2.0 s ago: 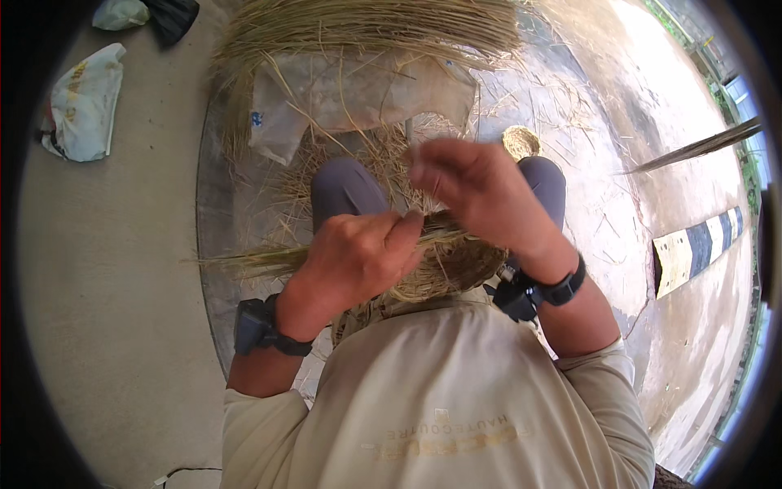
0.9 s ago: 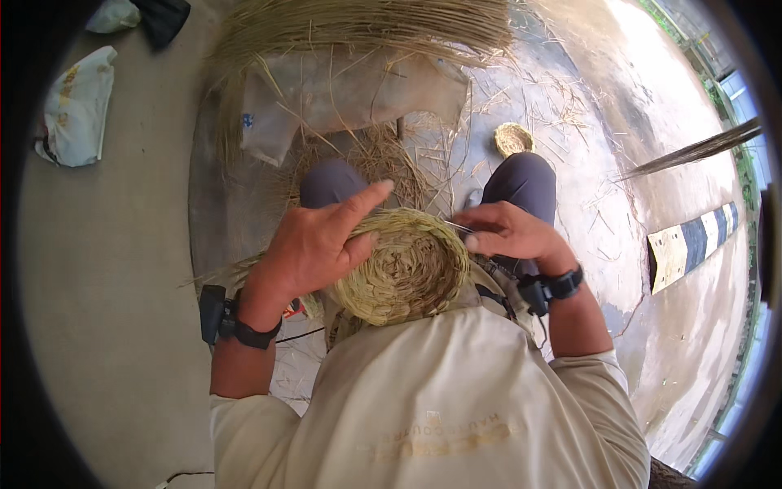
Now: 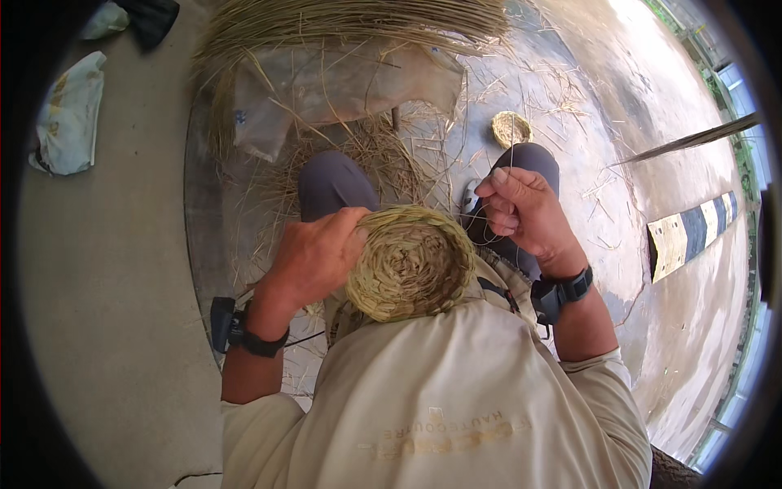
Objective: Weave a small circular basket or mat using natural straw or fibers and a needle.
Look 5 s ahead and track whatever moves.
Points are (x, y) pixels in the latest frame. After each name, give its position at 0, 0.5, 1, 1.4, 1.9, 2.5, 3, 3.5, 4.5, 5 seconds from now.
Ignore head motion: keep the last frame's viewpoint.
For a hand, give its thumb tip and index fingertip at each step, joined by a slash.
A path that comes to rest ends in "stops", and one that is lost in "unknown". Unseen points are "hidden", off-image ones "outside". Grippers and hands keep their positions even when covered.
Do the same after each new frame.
unfinished round straw basket: (409, 263) (413, 250) (383, 232) (370, 201) (403, 222) (405, 214) (428, 249) (422, 234) (420, 255) (423, 259)
long threaded metal needle: (511, 156) (349, 392) (491, 204) (535, 180) (390, 220) (389, 216) (398, 150) (433, 176) (482, 216) (454, 172)
left hand: (360, 234)/(364, 211) (370, 234)/(373, 203) (342, 206)/(336, 199) (321, 188)/(316, 176) (358, 206)/(351, 188) (362, 207)/(354, 181) (394, 230)/(400, 201) (377, 221)/(384, 189) (386, 222)/(406, 186) (387, 228)/(405, 198)
right hand: (501, 165)/(482, 186) (364, 355)/(343, 347) (522, 208)/(503, 192) (553, 219)/(540, 204) (412, 249)/(409, 241) (409, 248)/(411, 251) (407, 177)/(419, 178) (514, 99)/(474, 86) (497, 231)/(484, 230) (489, 147)/(481, 169)

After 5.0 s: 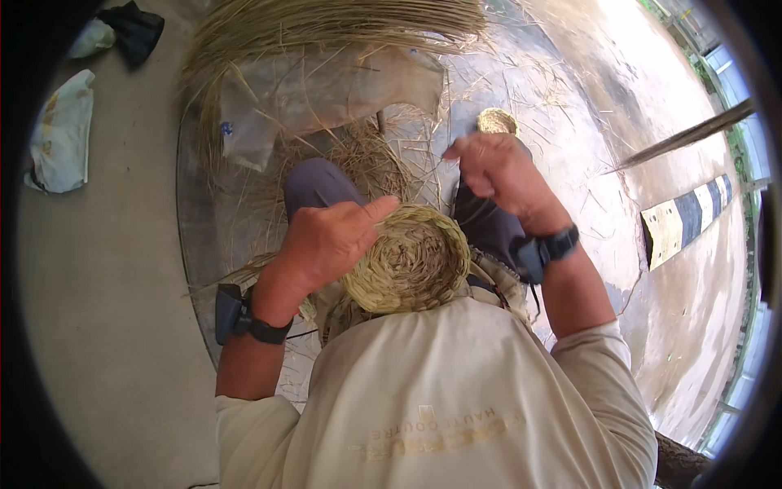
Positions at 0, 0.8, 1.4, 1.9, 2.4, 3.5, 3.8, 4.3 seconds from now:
unfinished round straw basket: (407, 259) (414, 223) (394, 243) (393, 227) (399, 227) (414, 251) (397, 245) (341, 246)
long threaded metal needle: (433, 171) (309, 192) (355, 214) (385, 228) (381, 224) hidden hidden hidden
left hand: (370, 230)/(386, 199) (374, 232)/(381, 203) (352, 220)/(343, 209) (344, 211)/(337, 187) (355, 212)/(345, 196) (382, 237)/(380, 212) (358, 230)/(360, 200) (302, 229)/(300, 200)
right hand: (466, 143)/(460, 165) (363, 278)/(351, 263) (496, 228)/(476, 209) (413, 255)/(410, 244) (403, 249)/(402, 239) (376, 166)/(382, 165) (479, 92)/(435, 81) (636, 120)/(626, 100)

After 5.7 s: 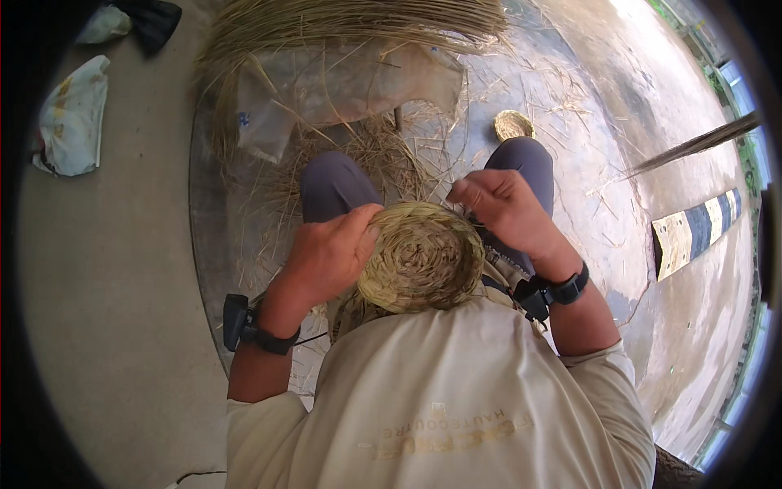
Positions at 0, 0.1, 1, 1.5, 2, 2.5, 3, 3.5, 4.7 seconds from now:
unfinished round straw basket: (419, 258) (423, 258) (382, 227) (405, 224) (410, 225) (397, 214) (426, 251) (426, 239) (416, 256)
long threaded metal needle: (437, 189) (443, 190) (495, 198) (393, 218) (394, 224) (377, 217) (368, 153) hidden (466, 208)
left hand: (373, 233)/(376, 208) (378, 230)/(382, 204) (335, 208)/(329, 201) (357, 206)/(348, 191) (364, 207)/(357, 193) (349, 206)/(337, 183) (386, 230)/(387, 202) (386, 229)/(384, 195) (373, 232)/(395, 196)
right hand: (458, 182)/(459, 206) (499, 139)/(481, 166) (540, 187)/(521, 186) (420, 250)/(417, 236) (417, 253)/(415, 241) (403, 246)/(404, 242) (393, 182)/(411, 182) (423, 110)/(397, 104) (471, 222)/(467, 219)

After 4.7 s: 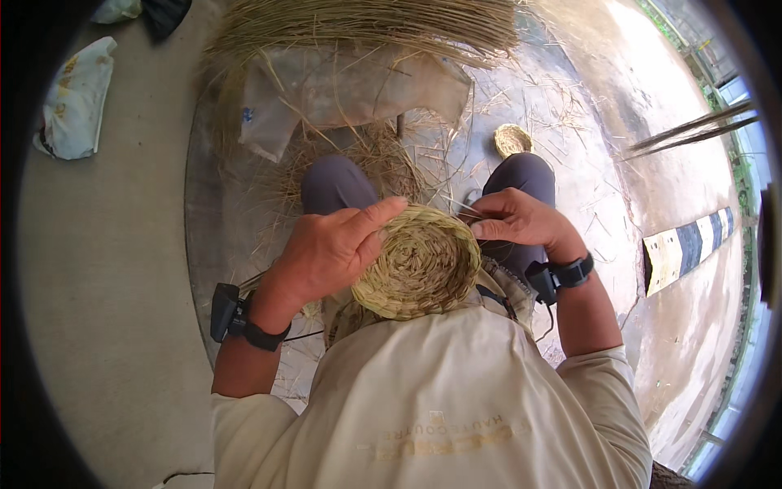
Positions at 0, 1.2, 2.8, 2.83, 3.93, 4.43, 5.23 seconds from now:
unfinished round straw basket: (415, 262) (428, 262) (403, 229) (405, 231) (428, 257) (417, 245) (421, 263)
long threaded metal needle: (466, 216) hidden (386, 234) (386, 235) (379, 154) (397, 173) (420, 199)
left hand: (374, 236)/(398, 201) (379, 233)/(386, 208) (357, 217)/(348, 200) (358, 217)/(349, 200) (395, 232)/(396, 206) (375, 229)/(378, 200) (380, 233)/(402, 192)
right hand: (471, 230)/(466, 228) (502, 101)/(474, 96) (407, 261)/(411, 255) (408, 261)/(411, 254) (393, 189)/(411, 189) (504, 107)/(470, 105) (437, 201)/(419, 198)

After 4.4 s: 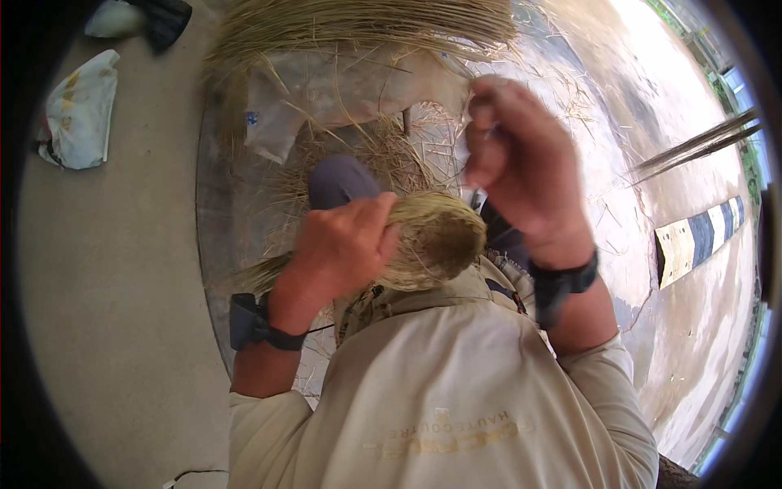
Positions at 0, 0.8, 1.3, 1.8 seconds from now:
unfinished round straw basket: (425, 241) (429, 259) stops
long threaded metal needle: (402, 169) (427, 195) (485, 121) (438, 189)
left hand: (382, 226)/(385, 196) (387, 229)/(408, 188) (394, 226)/(412, 196) (377, 240)/(385, 212)
right hand: (504, 99)/(470, 98) (444, 196)/(426, 194) (495, 125)/(467, 148) (452, 214)/(473, 223)

